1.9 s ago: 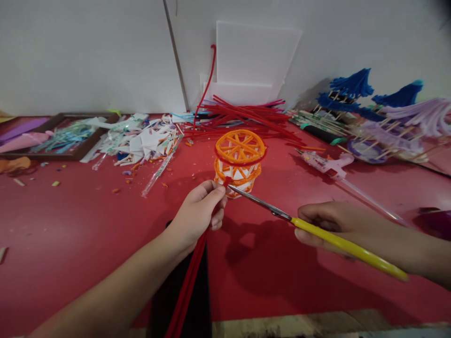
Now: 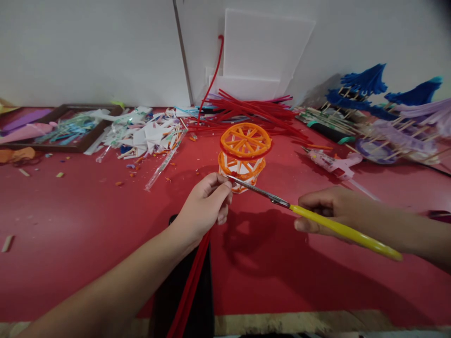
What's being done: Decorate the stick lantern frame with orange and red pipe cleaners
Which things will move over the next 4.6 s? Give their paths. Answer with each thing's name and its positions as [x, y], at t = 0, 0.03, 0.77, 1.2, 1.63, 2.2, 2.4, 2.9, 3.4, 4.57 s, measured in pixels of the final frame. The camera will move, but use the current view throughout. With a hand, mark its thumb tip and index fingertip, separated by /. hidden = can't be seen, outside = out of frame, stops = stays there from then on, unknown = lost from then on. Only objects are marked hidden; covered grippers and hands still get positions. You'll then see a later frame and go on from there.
yellow and red handled scissors: [292, 207] [292, 208] [304, 214] [304, 194] [302, 221] [287, 222] [285, 223] [284, 224] [284, 222] [328, 199]
bunch of red pipe cleaners: [197, 265] [197, 265] [202, 250] [212, 234] [209, 265] [212, 269] [217, 273] [217, 275] [216, 272] [217, 267]
left hand: [230, 184]/[229, 188] [230, 185]/[230, 188] [229, 171]/[237, 169] [222, 161]/[225, 153] [241, 187]/[239, 202] [242, 204]/[244, 212] [241, 205]/[244, 212] [242, 205]/[245, 213] [241, 205]/[247, 210] [239, 196]/[245, 205]
right hand: [289, 231]/[312, 231] [289, 231]/[313, 231] [293, 232]/[318, 227] [290, 215]/[315, 212] [293, 245]/[317, 246] [281, 229]/[327, 270] [285, 241]/[329, 272] [300, 259]/[327, 263] [279, 244]/[315, 262] [305, 195]/[298, 187]

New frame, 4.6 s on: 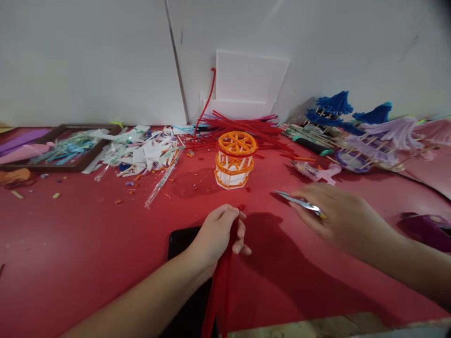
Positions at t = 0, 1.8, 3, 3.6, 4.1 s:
yellow and red handled scissors: [314, 209] [330, 215] stops
bunch of red pipe cleaners: [221, 282] [218, 285] [217, 251] [199, 202] [197, 170]
left hand: [238, 210]/[243, 218] [237, 212]/[244, 220] [246, 211]/[256, 224] [252, 208]/[248, 208] [252, 210]/[247, 216]
right hand: [296, 206]/[290, 198] [191, 154]/[194, 160] [269, 208]/[274, 218] [261, 214]/[264, 223] [254, 224]/[259, 234]

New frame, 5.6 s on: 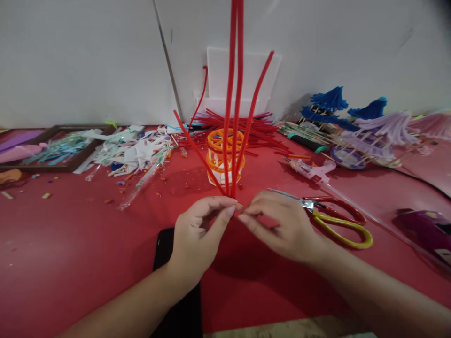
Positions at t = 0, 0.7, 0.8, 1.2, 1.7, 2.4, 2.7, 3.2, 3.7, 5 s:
bunch of red pipe cleaners: [233, 127] [180, 136] [188, 151] [174, 144] [162, 169] [172, 169] [192, 170] [181, 166] [190, 157] [204, 158]
left hand: [232, 208]/[232, 205] [228, 200]/[218, 198] [228, 200]/[217, 197] [229, 201]/[215, 199] [236, 206]/[224, 207] [241, 214]/[225, 215] [239, 211]/[225, 211] [239, 214]/[218, 212] [239, 219]/[237, 215] [236, 211]/[237, 200]
right hand: [245, 210]/[246, 217] [240, 193]/[239, 198] [240, 200]/[240, 205] [233, 208]/[234, 212] [235, 208]/[237, 209] [241, 219]/[244, 225] [238, 220]/[246, 221] [238, 223]/[239, 229] [244, 219]/[246, 225] [234, 221]/[234, 224]

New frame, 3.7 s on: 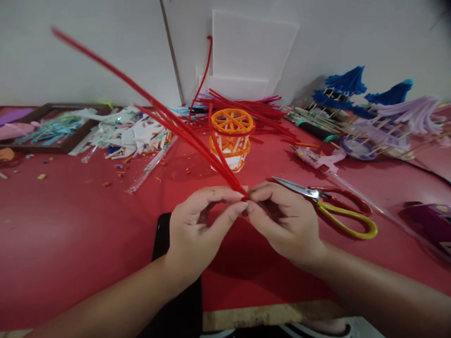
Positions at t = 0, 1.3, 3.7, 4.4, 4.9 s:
yellow and red handled scissors: [323, 200] [323, 200] [332, 239] [331, 241] [331, 246]
bunch of red pipe cleaners: [190, 136] [206, 138] [230, 150] stops
left hand: [242, 204]/[241, 200] [240, 196]/[242, 184] [252, 223]/[258, 203] [254, 227]/[258, 205] [256, 232]/[259, 211]
right hand: [247, 205]/[249, 211] [237, 207]/[236, 210] [333, 266]/[349, 255] [334, 268]/[352, 261] [324, 267]/[354, 261]

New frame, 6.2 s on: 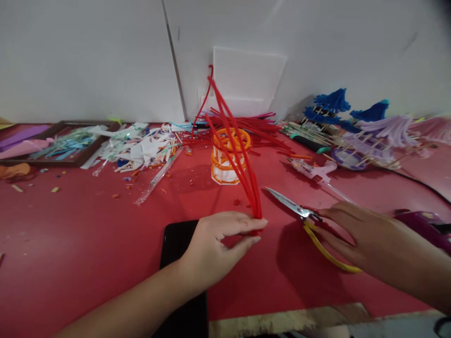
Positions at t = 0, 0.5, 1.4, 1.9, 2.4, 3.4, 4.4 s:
bunch of red pipe cleaners: [240, 164] [259, 166] [253, 130] stops
orange stick lantern frame: [230, 156] [230, 156] [230, 156] [229, 156] [227, 154] [226, 169] [233, 172]
pink hot glue gun: [314, 171] [314, 171] [314, 171] [318, 173] outside [319, 215] [304, 217]
left hand: [259, 238]/[269, 225] [264, 250]/[285, 249] [249, 226]/[258, 220] [240, 190]/[208, 149] [238, 172]/[223, 155] [239, 197]/[214, 178] [245, 205]/[220, 182]
right hand: [318, 231]/[317, 228] [274, 206]/[253, 209] [280, 142]/[272, 141] [328, 170]/[309, 168] [434, 85]/[425, 94] [309, 209]/[300, 199] [307, 213]/[290, 197]

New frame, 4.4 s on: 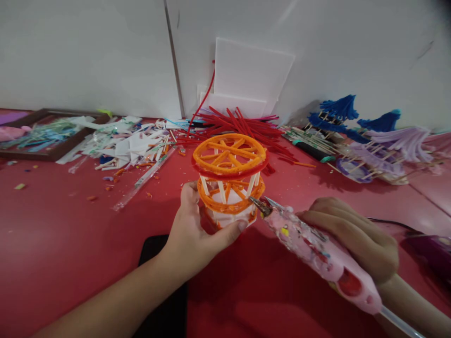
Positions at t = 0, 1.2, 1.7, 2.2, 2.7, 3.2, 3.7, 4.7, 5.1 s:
orange stick lantern frame: [229, 180] [227, 181] [234, 181] [237, 180] [235, 178] [207, 166] [200, 163] [208, 168] [225, 172]
pink hot glue gun: [317, 250] hidden [340, 244] [343, 238] [341, 236] [343, 220] [330, 210] [311, 195] [311, 195]
left hand: [241, 221]/[213, 191] [240, 223]/[213, 183] [239, 225]/[215, 182] [239, 224]/[215, 178] [239, 224]/[215, 179] [228, 204]/[201, 177] [225, 196]/[192, 172] [230, 203]/[197, 180] [239, 216]/[200, 180]

